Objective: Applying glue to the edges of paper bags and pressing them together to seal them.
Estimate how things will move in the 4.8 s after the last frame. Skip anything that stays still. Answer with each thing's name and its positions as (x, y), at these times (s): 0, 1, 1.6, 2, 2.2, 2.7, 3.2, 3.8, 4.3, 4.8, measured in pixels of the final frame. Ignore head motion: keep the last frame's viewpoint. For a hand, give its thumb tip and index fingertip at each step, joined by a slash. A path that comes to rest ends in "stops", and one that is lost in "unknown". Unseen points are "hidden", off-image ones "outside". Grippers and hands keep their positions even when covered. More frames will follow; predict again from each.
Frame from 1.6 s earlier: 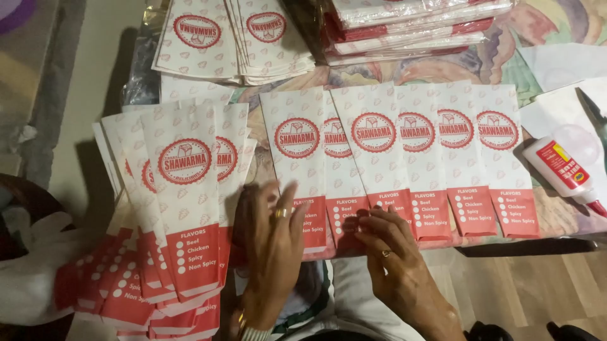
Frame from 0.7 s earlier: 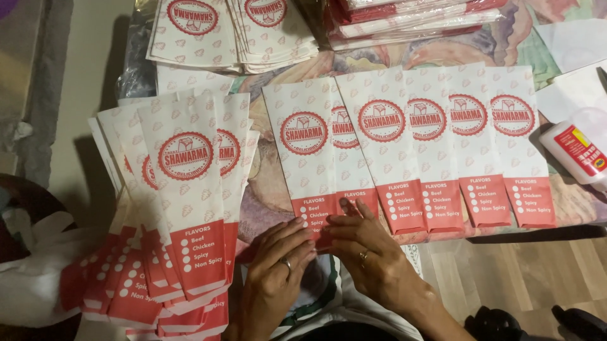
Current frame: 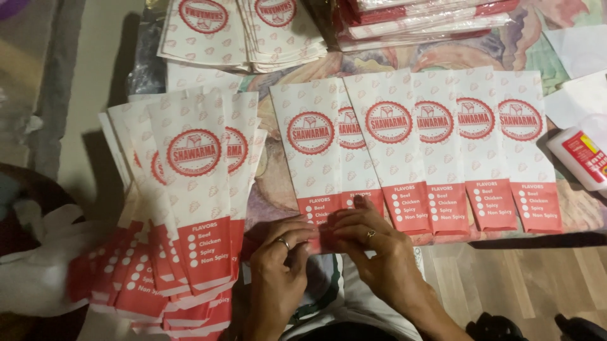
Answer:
red and white shawarma paper bag: (198, 191) (180, 200) (274, 167) (276, 165) (279, 165) (278, 166) (278, 165) (278, 165) (275, 154) (275, 154)
left hand: (301, 242)/(317, 234) (191, 225)/(193, 222) (269, 234)/(283, 197) (288, 222)/(279, 205) (280, 254)/(281, 246) (277, 257)/(279, 245) (272, 248)/(275, 243) (271, 247)/(285, 239) (330, 244)/(333, 232) (339, 256)/(343, 241)
right hand: (334, 241)/(334, 236) (333, 245)/(326, 239) (329, 246)/(318, 240) (341, 245)/(325, 238) (334, 247)/(316, 241) (289, 264)/(282, 257) (288, 249)/(291, 254) (345, 246)/(332, 235) (365, 241)/(364, 232) (543, 192)/(589, 172)

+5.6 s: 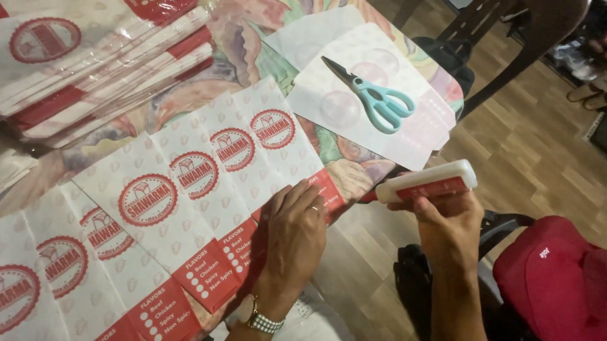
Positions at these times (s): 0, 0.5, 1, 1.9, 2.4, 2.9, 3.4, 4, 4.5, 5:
white glue bottle with red cap: (427, 185) (387, 203) (379, 210) (414, 195) (379, 211) (377, 209) (389, 209) (357, 221) (340, 229) (379, 215)
left hand: (325, 208)/(324, 198) (320, 224)/(322, 195) (319, 229)/(323, 195) (337, 217)/(323, 196) (310, 207)/(323, 197) (310, 200)/(321, 192) (301, 232)/(295, 228) (302, 257)/(292, 227) (276, 233)/(292, 226) (285, 245)/(292, 225)
right hand: (412, 200)/(423, 174) (375, 218)/(390, 197) (370, 224)/(386, 210) (412, 203)/(420, 191) (372, 227)/(390, 204) (373, 221)/(383, 204) (385, 220)/(392, 205) (348, 236)/(364, 226) (333, 245)/(347, 228) (375, 223)/(378, 212)

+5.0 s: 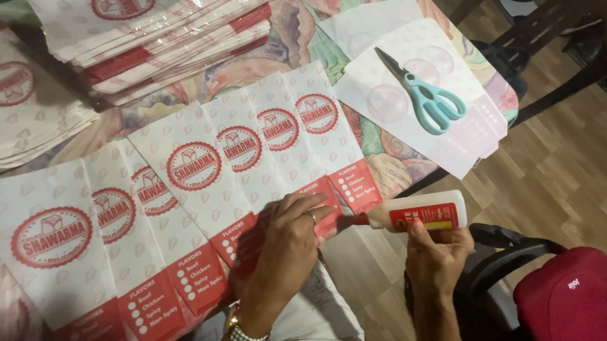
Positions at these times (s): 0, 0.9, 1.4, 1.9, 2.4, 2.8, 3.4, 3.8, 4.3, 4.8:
white glue bottle with red cap: (417, 214) (348, 251) (407, 229) (402, 244) (378, 247) (350, 254) (390, 243) (328, 280) (336, 290) (339, 271)
left hand: (320, 229)/(331, 210) (283, 274)/(285, 233) (294, 270)/(284, 232) (304, 261)/(294, 225) (295, 241)/(294, 228) (273, 239)/(293, 228) (255, 248)/(259, 241) (251, 283)/(245, 261) (248, 295)/(243, 263) (242, 276)/(241, 265)
right hand: (414, 221)/(418, 210) (340, 268)/(367, 244) (415, 236)/(407, 223) (400, 254)/(404, 242) (375, 263)/(390, 249) (345, 272)/(376, 249) (388, 255)/(393, 244) (317, 297)/(343, 277) (325, 308)/(348, 286) (334, 286)/(355, 280)

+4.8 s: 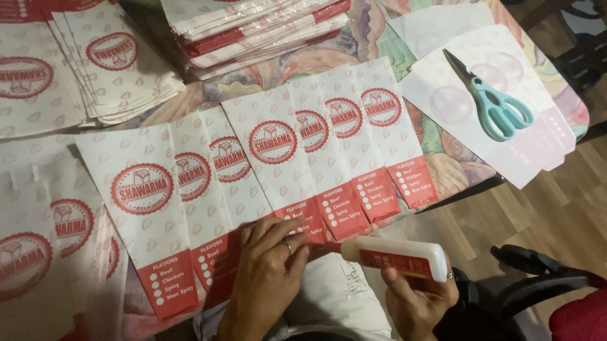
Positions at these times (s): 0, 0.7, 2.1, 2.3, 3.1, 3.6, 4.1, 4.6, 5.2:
white glue bottle with red cap: (394, 258) (370, 274) (370, 275) (358, 278) (425, 264) (375, 259) (359, 284) (330, 293) (316, 295)
left hand: (307, 246)/(307, 236) (306, 265)/(308, 232) (295, 240)/(307, 236) (285, 246)/(308, 235) (257, 263)/(254, 265) (244, 282)/(254, 265) (257, 264)/(256, 262) (257, 281)/(256, 255) (243, 284)/(256, 256)
right hand: (388, 271)/(409, 268) (355, 286)/(372, 266) (354, 285)/(368, 274) (345, 292)/(350, 271) (424, 278)/(435, 281) (369, 273)/(388, 262) (348, 300)/(376, 283) (318, 308)/(336, 308) (305, 314)/(331, 288)

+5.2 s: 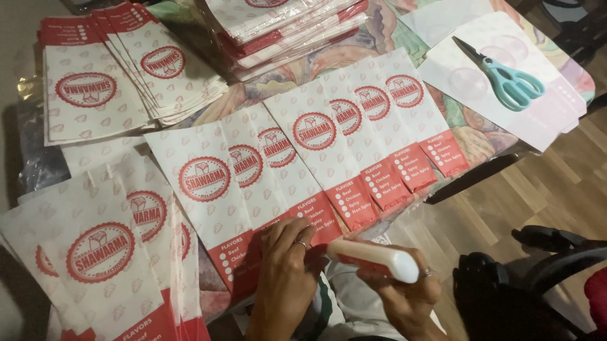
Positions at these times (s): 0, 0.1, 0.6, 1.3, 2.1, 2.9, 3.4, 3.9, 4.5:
white glue bottle with red cap: (372, 259) (374, 258) (387, 253) (418, 260) (346, 279) (323, 300) (346, 288) (365, 271) (311, 291)
left hand: (301, 257)/(313, 228) (312, 255)/(314, 229) (314, 239)/(314, 226) (293, 238)/(297, 230) (270, 288)/(278, 255) (283, 278)/(275, 251) (279, 261)/(277, 253) (256, 264)/(269, 251) (231, 297)/(234, 269)
right hand: (364, 276)/(385, 251) (366, 272)/(388, 250) (378, 266)/(404, 245) (412, 269)/(434, 268) (335, 297)/(346, 275) (313, 317)/(327, 286) (328, 301)/(332, 275) (354, 282)/(367, 260) (340, 294)/(333, 303)

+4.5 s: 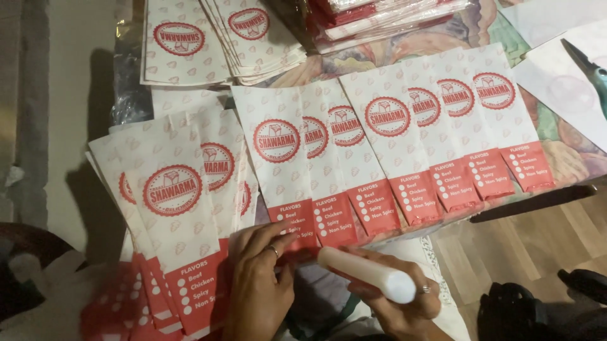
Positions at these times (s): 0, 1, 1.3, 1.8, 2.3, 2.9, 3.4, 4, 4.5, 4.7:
white glue bottle with red cap: (365, 273) (363, 266) (337, 269) (467, 246) outside (592, 151) stops
left hand: (286, 260)/(295, 234) (288, 247)/(297, 234) (274, 260)/(298, 232) (275, 254)/(299, 234) (454, 196)/(447, 190) (569, 185)/(572, 170) (564, 190)/(568, 187) (540, 183)/(545, 181) (532, 185)/(542, 170) (551, 184)/(548, 170)
right hand: (402, 282)/(389, 289) (352, 275)/(392, 269) (337, 270)/(332, 274) (472, 250)/(477, 273) outside (600, 188)/outside outside (601, 171)/outside (603, 169)/outside (604, 171)/outside

